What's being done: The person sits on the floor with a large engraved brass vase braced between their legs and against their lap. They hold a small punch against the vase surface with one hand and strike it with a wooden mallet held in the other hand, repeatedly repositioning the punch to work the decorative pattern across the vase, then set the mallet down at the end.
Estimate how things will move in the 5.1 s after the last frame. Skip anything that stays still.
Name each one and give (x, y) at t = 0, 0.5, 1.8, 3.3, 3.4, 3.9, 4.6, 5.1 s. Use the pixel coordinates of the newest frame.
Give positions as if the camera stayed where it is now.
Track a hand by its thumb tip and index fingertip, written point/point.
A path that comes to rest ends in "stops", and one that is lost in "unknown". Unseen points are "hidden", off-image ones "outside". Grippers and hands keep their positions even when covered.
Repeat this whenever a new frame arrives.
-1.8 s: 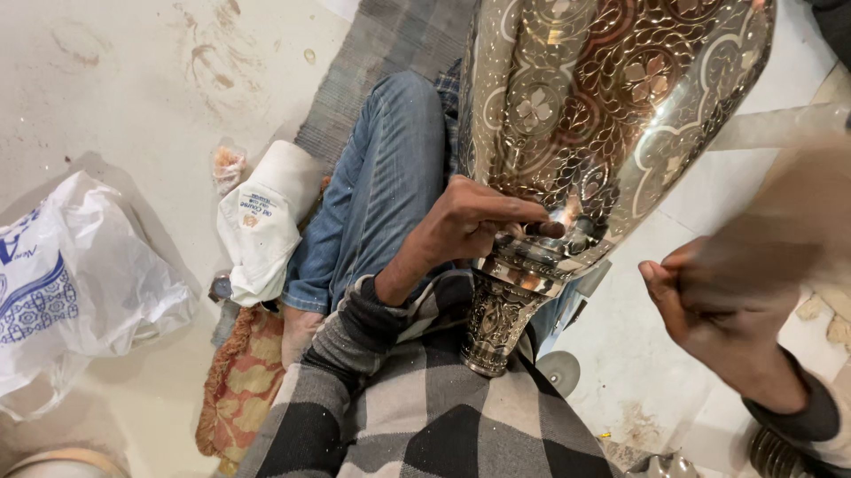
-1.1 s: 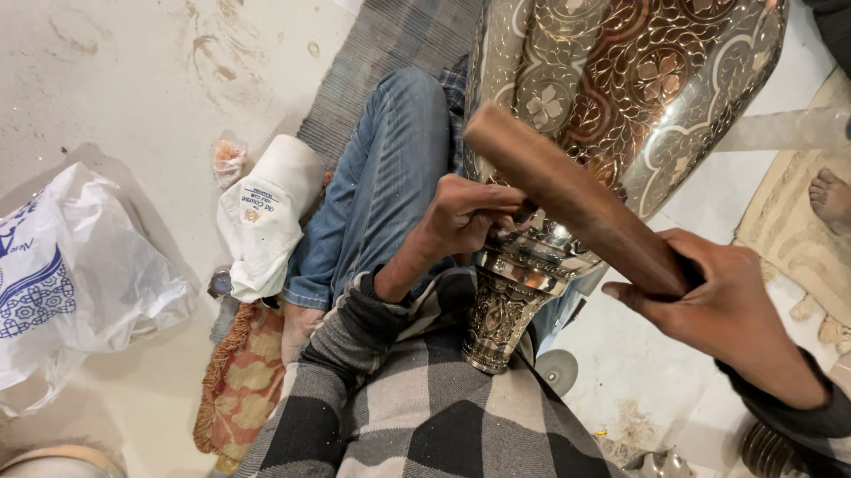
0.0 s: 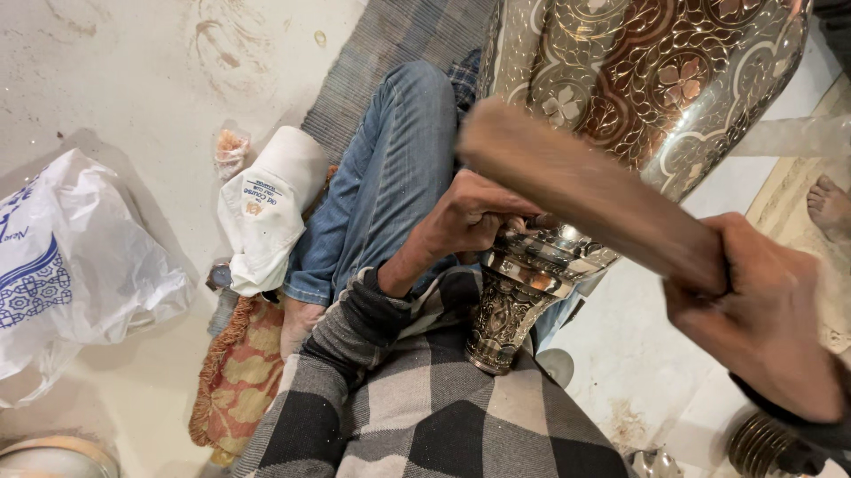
wooden mallet: (594, 195) (630, 177) (568, 213) (587, 160) (584, 164) (771, 125) (587, 143) (557, 181)
small metal punch: (535, 222) (528, 218) hidden (537, 196) (538, 196) (544, 186) (544, 192) (556, 194)
left hand: (499, 207)/(544, 204) (504, 203)/(535, 201) (503, 208)/(530, 204) (507, 199)/(541, 181) (507, 200)/(538, 181) (518, 196)/(541, 173) (503, 195)/(543, 175) (505, 187)/(524, 192)
right hand: (659, 282)/(689, 264) (656, 280)/(684, 260) (674, 290)/(681, 261) (667, 268)/(690, 246) (680, 280)/(701, 253) (669, 247)/(697, 229) (691, 272)/(705, 242) (666, 272)/(692, 244)

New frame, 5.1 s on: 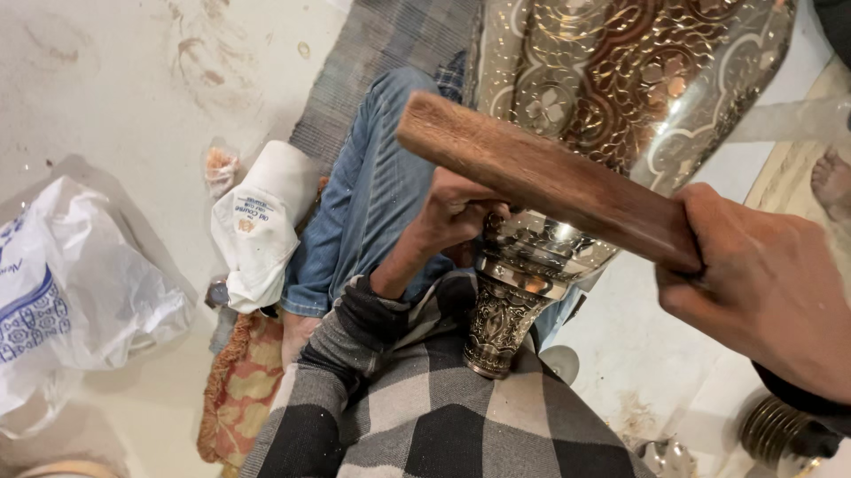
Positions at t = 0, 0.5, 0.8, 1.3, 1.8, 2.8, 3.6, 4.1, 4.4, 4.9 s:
wooden mallet: (551, 182) (694, 150) (674, 164) (600, 180) (594, 150) (606, 179) (642, 182) (652, 202) (610, 206) (694, 224)
small metal punch: (549, 195) (563, 198) (576, 199) (543, 199) (553, 195) (558, 201) (565, 209) (569, 217) (564, 220) (577, 228)
left hand: (499, 189)/(518, 194) (551, 221)/(571, 180) (546, 209)/(571, 188) (530, 192)/(547, 180) (533, 192)/(558, 175) (515, 193)/(565, 184) (505, 202)/(568, 197) (504, 198)/(571, 201) (503, 200)/(569, 204) (507, 210)/(581, 211)
right hand: (665, 269)/(689, 239) (601, 259)/(622, 243) (603, 267)/(629, 251) (666, 272)/(689, 243) (648, 283)/(669, 254) (649, 278)/(667, 256) (628, 284)/(642, 265) (623, 279)/(644, 267) (624, 286)/(643, 273) (621, 284)/(641, 276)

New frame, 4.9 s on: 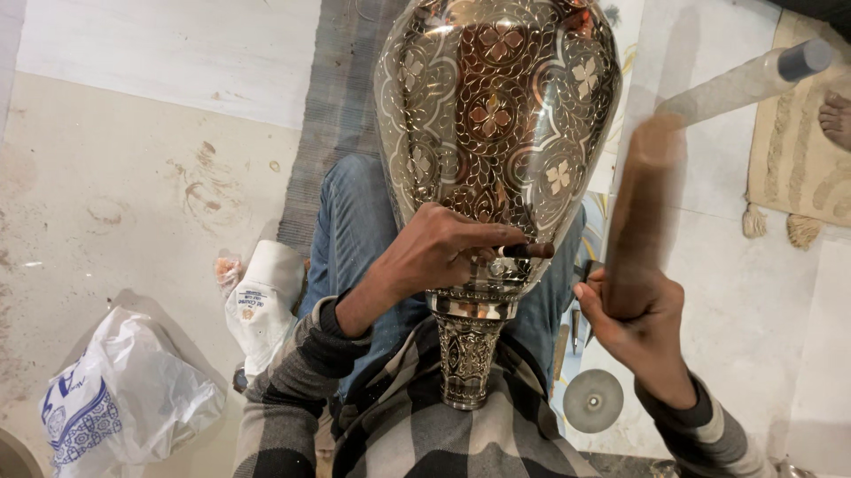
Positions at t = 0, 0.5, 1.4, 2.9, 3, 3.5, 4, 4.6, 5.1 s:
wooden mallet: (644, 216) (627, 259) (571, 224) (497, 197) (514, 170) (492, 216) (498, 217) (514, 188) (511, 214)
small metal punch: (527, 250) (530, 251) (520, 242) (480, 239) (482, 239) (477, 249) (477, 248) (483, 244) (486, 244)
left hand: (462, 250)/(520, 234) (469, 247)/(522, 236) (463, 237)/(512, 225) (462, 246)/(474, 225) (463, 244)/(472, 223) (463, 241)/(480, 229) (459, 241)/(477, 226) (454, 248)/(479, 227) (466, 243)/(485, 228)
right hand: (596, 292)/(611, 280) (593, 295)/(609, 281) (570, 287)/(583, 274) (592, 272)/(596, 245) (602, 275)/(608, 253) (598, 276)/(606, 242) (605, 286)/(611, 246) (571, 291)/(578, 244) (620, 293)/(627, 256)

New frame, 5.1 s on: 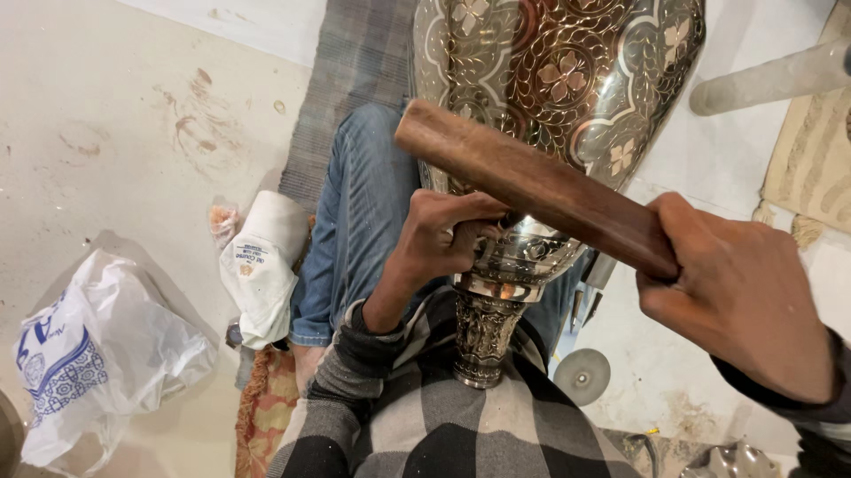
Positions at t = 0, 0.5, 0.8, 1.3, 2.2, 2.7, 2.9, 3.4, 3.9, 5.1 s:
wooden mallet: (539, 189) (568, 160) (537, 194) (541, 199) (542, 204) (542, 190) (537, 191) (526, 188) (531, 167) (539, 179)
small metal punch: (509, 219) (527, 215) (512, 222) (510, 227) (506, 224) (504, 223) (506, 219) (507, 212) (507, 205) (512, 212)
left hand: (486, 215)/(513, 201) (485, 219)/(515, 196) (483, 216)/(514, 207) (479, 217)/(512, 210) (465, 216)/(501, 208) (470, 213)/(503, 207) (476, 205)/(505, 202) (488, 204)/(506, 200) (474, 207)/(502, 188) (481, 205)/(511, 196)
right hand: (642, 283)/(656, 246) (633, 268)/(646, 237) (636, 278)/(638, 236) (642, 271)/(653, 236) (626, 270)/(636, 245) (632, 270)/(654, 240) (641, 276)/(653, 244) (633, 248)/(645, 218) (641, 256)/(652, 216) (649, 254)/(661, 218)

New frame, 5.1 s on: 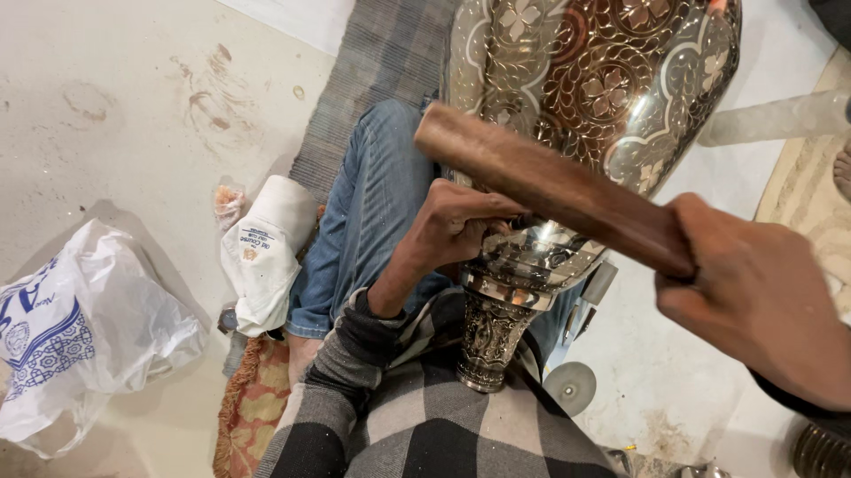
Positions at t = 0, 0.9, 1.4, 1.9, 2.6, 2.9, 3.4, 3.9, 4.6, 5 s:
wooden mallet: (555, 190) (568, 200) (603, 191) (638, 201) (632, 201) (665, 173) (643, 173) (641, 181) (677, 136) (621, 145)
small metal punch: (524, 220) (521, 226) (532, 225) (561, 223) (550, 224) (569, 221) (563, 217) (566, 213) (513, 174) (525, 189)
left hand: (493, 210)/(526, 204) (494, 214)/(524, 209) (491, 231)/(525, 212) (530, 221)/(554, 210) (539, 227)/(546, 216) (539, 212)/(563, 205) (534, 206)/(562, 198) (537, 210)/(561, 198) (514, 205)/(516, 166) (518, 202)/(519, 173)
right hand: (655, 273)/(671, 240) (649, 280)/(666, 252) (647, 281)/(677, 253) (674, 282)/(702, 251) (706, 289)/(743, 270) (686, 274)/(706, 261) (699, 279)/(730, 252) (721, 285)/(742, 251) (652, 299)/(663, 262) (706, 286)/(730, 253)

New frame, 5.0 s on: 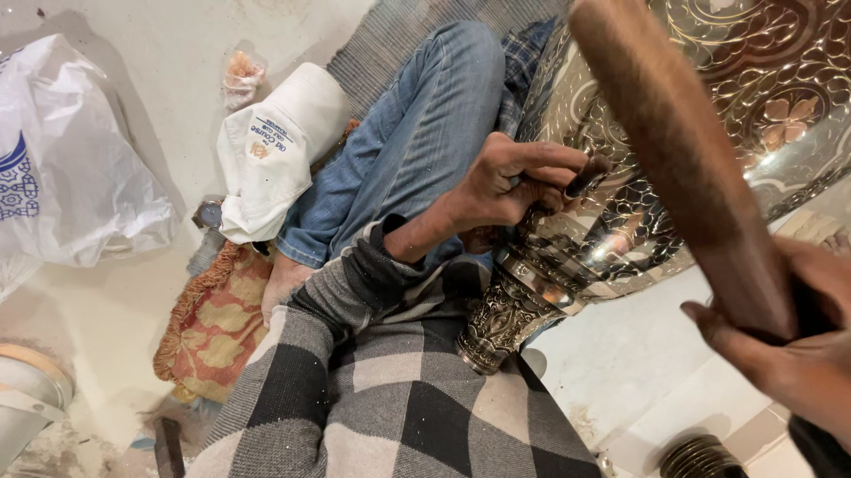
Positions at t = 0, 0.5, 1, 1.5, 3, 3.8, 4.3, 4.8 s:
wooden mallet: (685, 162) (687, 137) (624, 165) (637, 139) (694, 137) (730, 315) (575, 291) (581, 278)
small metal punch: (585, 177) (590, 181) (582, 194) (593, 190) (586, 195) (460, 80) (384, 63) (407, 8)
large engraved brass vase: (685, 122) (685, 122) (685, 122) (685, 122) (685, 122) (685, 122) (619, 153) (628, 135)
left hand: (568, 187)/(591, 158) (562, 189)/(591, 165) (562, 187)/(600, 166) (553, 192)/(601, 169) (565, 198)/(604, 179) (466, 105)/(463, 67) (386, 53)/(406, 49) outside
right hand: (704, 326)/(739, 303) (731, 290)/(755, 247) (721, 289)/(737, 237) (716, 283)/(748, 236) (725, 297)/(752, 256) (629, 297)/(649, 300) (521, 291)/(520, 292) (514, 280)/(516, 273)

